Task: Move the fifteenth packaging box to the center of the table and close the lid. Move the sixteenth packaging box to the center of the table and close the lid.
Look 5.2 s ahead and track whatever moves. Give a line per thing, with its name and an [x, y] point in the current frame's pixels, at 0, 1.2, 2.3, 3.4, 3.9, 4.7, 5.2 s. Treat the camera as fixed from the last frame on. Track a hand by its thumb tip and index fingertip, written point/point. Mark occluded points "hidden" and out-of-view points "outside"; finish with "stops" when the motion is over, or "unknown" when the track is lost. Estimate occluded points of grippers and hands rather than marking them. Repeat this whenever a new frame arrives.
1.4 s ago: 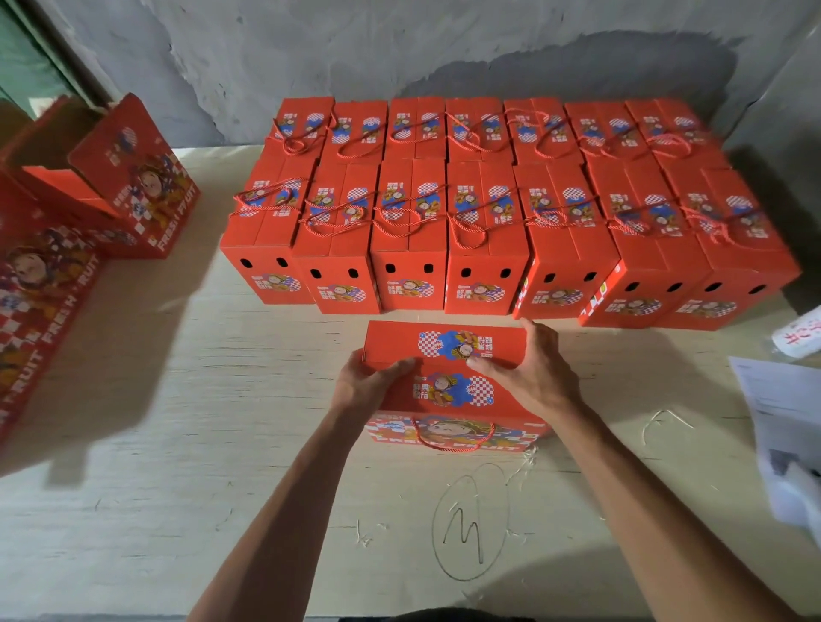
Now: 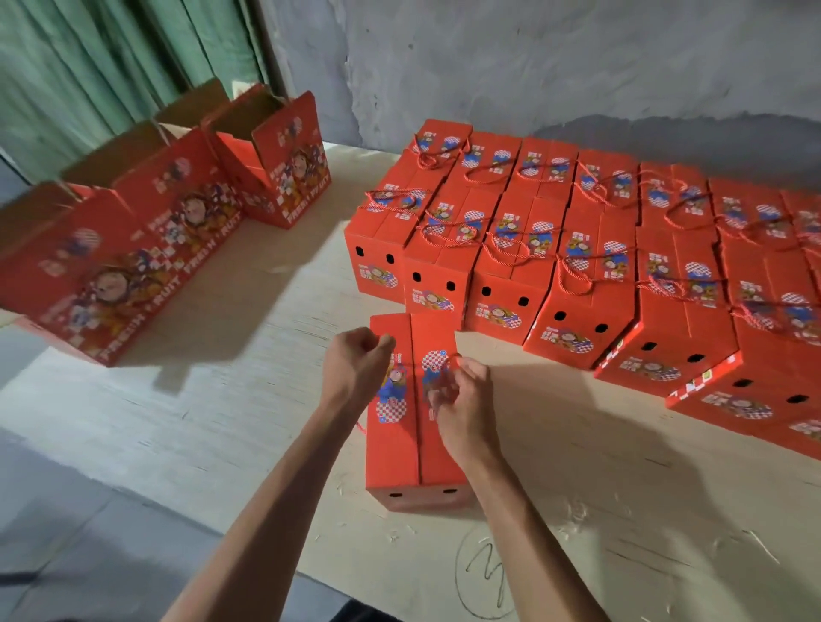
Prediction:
red fruit gift box with rope handles: [417, 410] [303, 392] [287, 249] [390, 155] [383, 154] stops
red fruit gift box with rope handles: [272, 158] [272, 158] [272, 158] [272, 158] [272, 158] [274, 162] [294, 196]
left hand: [389, 341]/[378, 367] [221, 295]/[247, 291] [239, 172]/[235, 154] [388, 143]/[372, 102] [358, 119]/[354, 103] [249, 115]/[242, 102] [246, 130]/[246, 121]
right hand: [437, 392]/[437, 384] [248, 300]/[243, 322] [256, 155]/[251, 170] [381, 80]/[370, 80] [366, 89]/[371, 104] [271, 129]/[285, 129] [311, 156]/[313, 161]

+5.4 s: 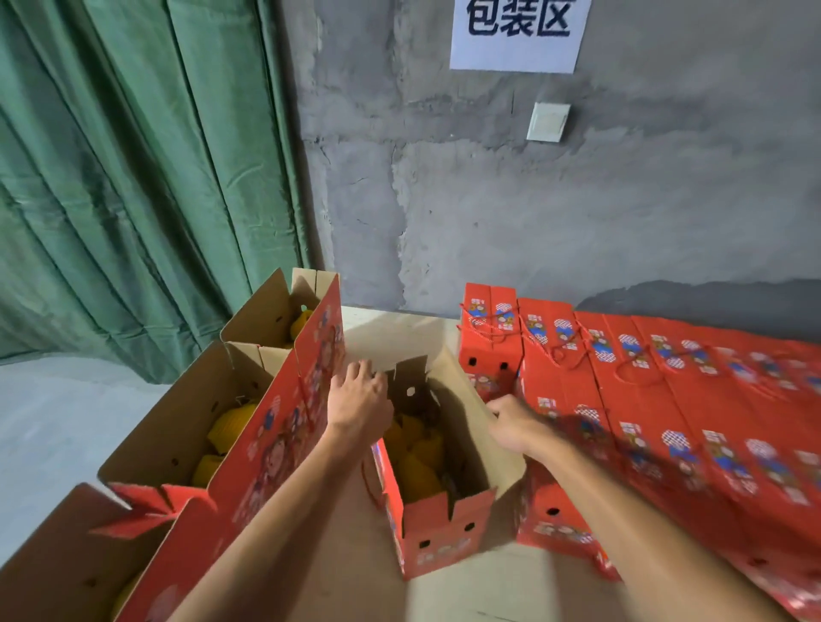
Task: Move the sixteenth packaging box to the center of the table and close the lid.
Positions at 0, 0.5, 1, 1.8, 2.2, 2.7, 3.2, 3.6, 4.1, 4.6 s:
red fruit gift box with rope handles: [432, 464] [474, 594] outside outside outside outside outside outside outside outside
left hand: [387, 396]/[380, 374] [426, 487]/[416, 450] outside/[542, 608] outside outside outside outside outside outside outside
right hand: [488, 422]/[487, 435] [585, 565]/[557, 558] outside outside outside outside outside outside outside outside

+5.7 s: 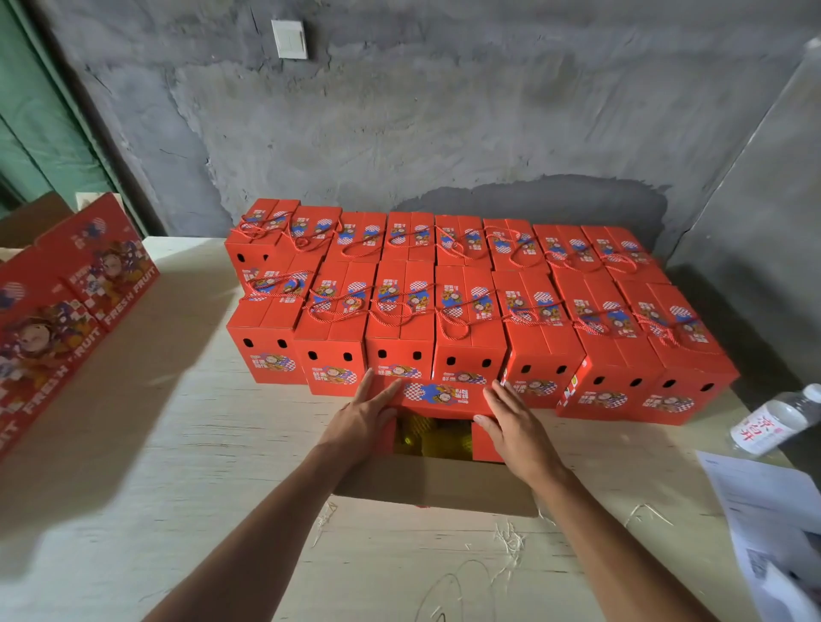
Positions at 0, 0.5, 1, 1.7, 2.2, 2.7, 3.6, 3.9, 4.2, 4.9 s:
left hand: [396, 406]/[403, 377] [395, 401]/[398, 374] [392, 398]/[383, 407] [393, 407]/[383, 395] [322, 448]/[369, 432] [374, 469]/[382, 436] [431, 473]/[398, 399] [428, 466]/[404, 407] [427, 463]/[404, 411] [443, 472]/[421, 407]
right hand: [478, 416]/[489, 383] [484, 411]/[487, 381] [489, 408]/[490, 380] [487, 414]/[495, 412] [507, 437]/[494, 421] [526, 469]/[502, 436] [472, 432]/[501, 401] [477, 429]/[498, 415] [482, 422]/[498, 427] [468, 416]/[473, 422]

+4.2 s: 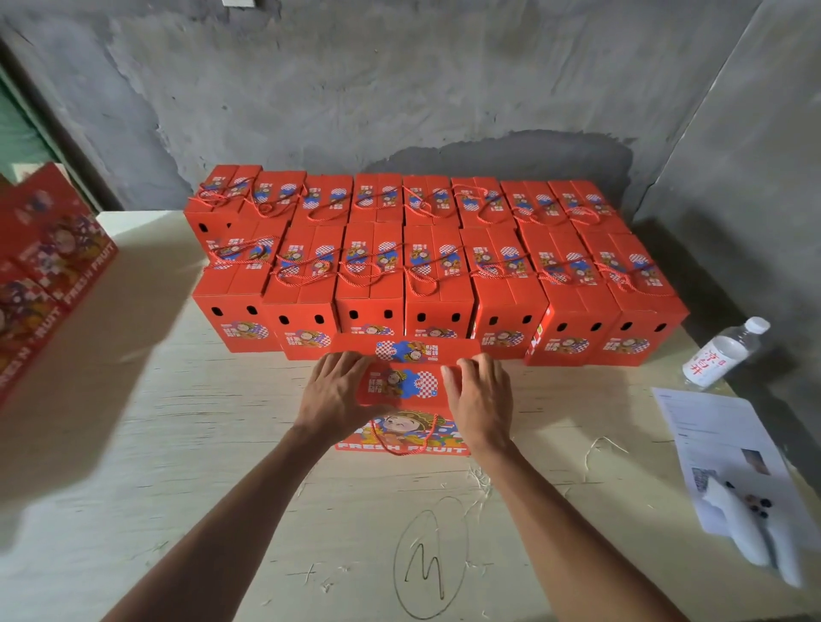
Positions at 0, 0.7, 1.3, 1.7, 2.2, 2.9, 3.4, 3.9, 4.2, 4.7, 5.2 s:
left hand: [397, 409]/[374, 364] [414, 416]/[391, 360] [418, 409]/[388, 359] [420, 415]/[392, 360] [379, 356]/[366, 366] [366, 344]/[361, 362] [362, 348]/[348, 368] [356, 356]/[341, 362] [368, 360]/[366, 352] [379, 381]/[378, 368] [374, 384]/[356, 336]
right hand: [449, 368]/[465, 373] [436, 364]/[441, 370] [427, 346]/[433, 361] [429, 344]/[432, 363] [433, 339]/[440, 362] [457, 347]/[456, 368] [458, 343]/[474, 354] [452, 345]/[481, 337] [430, 360]/[449, 364] [429, 381]/[456, 405] [440, 384]/[456, 361]

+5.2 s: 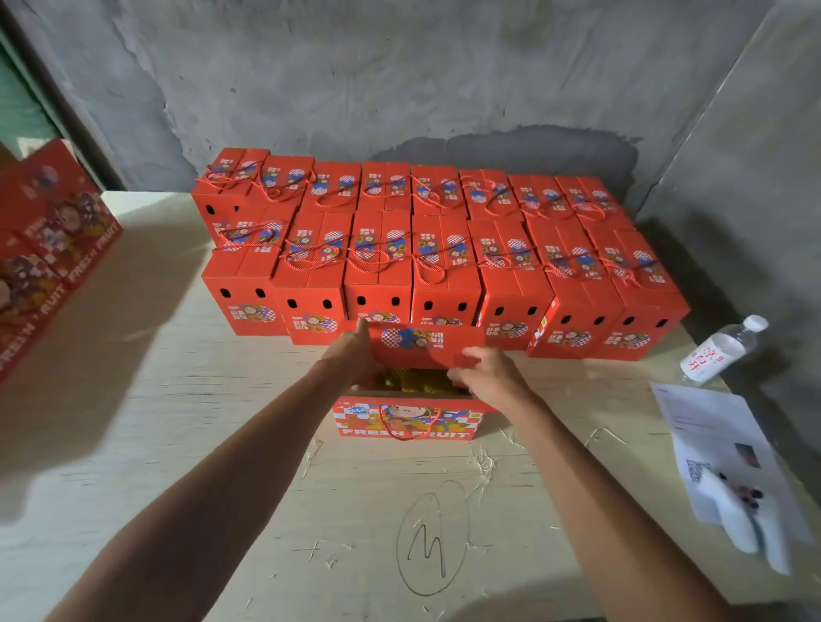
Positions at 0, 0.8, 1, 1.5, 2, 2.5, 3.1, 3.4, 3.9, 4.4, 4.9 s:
red fruit gift box with rope handles: [410, 381] [407, 377] [410, 372] [409, 363] [408, 360] [412, 363] stops
left hand: [382, 368]/[365, 321] [386, 335]/[375, 331] [383, 307]/[378, 312] [322, 312]/[341, 342] [361, 355]/[343, 330] [370, 352]/[364, 348] [369, 344]/[338, 323] [369, 343]/[347, 342] [383, 333]/[325, 321] [374, 320]/[324, 315] [348, 309]/[339, 312]
right hand: [449, 369]/[464, 347] [459, 371]/[476, 352] [477, 347]/[486, 339] [469, 352]/[462, 361] [461, 355]/[477, 354] [458, 350]/[469, 350] [462, 348]/[483, 329] [459, 347]/[475, 338] [441, 346]/[478, 333] [445, 318]/[489, 313] [481, 326]/[479, 321]

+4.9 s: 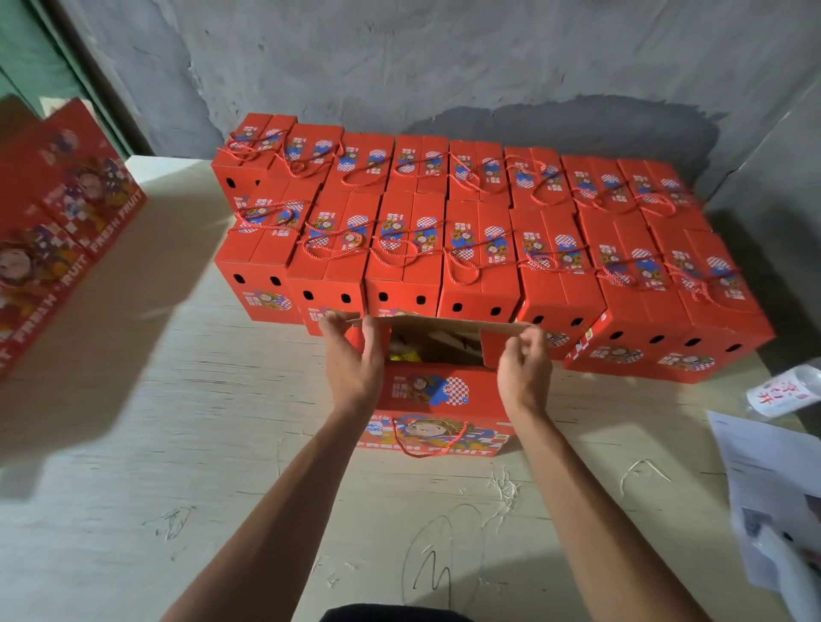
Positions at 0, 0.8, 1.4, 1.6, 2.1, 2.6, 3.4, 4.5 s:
red fruit gift box with rope handles: [434, 386] [431, 387] [430, 389] [430, 389] [428, 391] [436, 390] [434, 386] [345, 435]
left hand: [366, 317]/[357, 318] [385, 363]/[383, 339] [390, 354]/[400, 329] [389, 356]/[398, 326] [421, 367]/[432, 339] [406, 345]/[405, 331] [383, 348]/[371, 355] [316, 391]/[317, 427]
right hand: [518, 342]/[517, 336] [470, 380]/[506, 334] [477, 365]/[495, 337] [479, 369]/[488, 339] [487, 375]/[496, 355] [492, 371]/[495, 357] [494, 365]/[491, 373] [417, 416]/[417, 446]

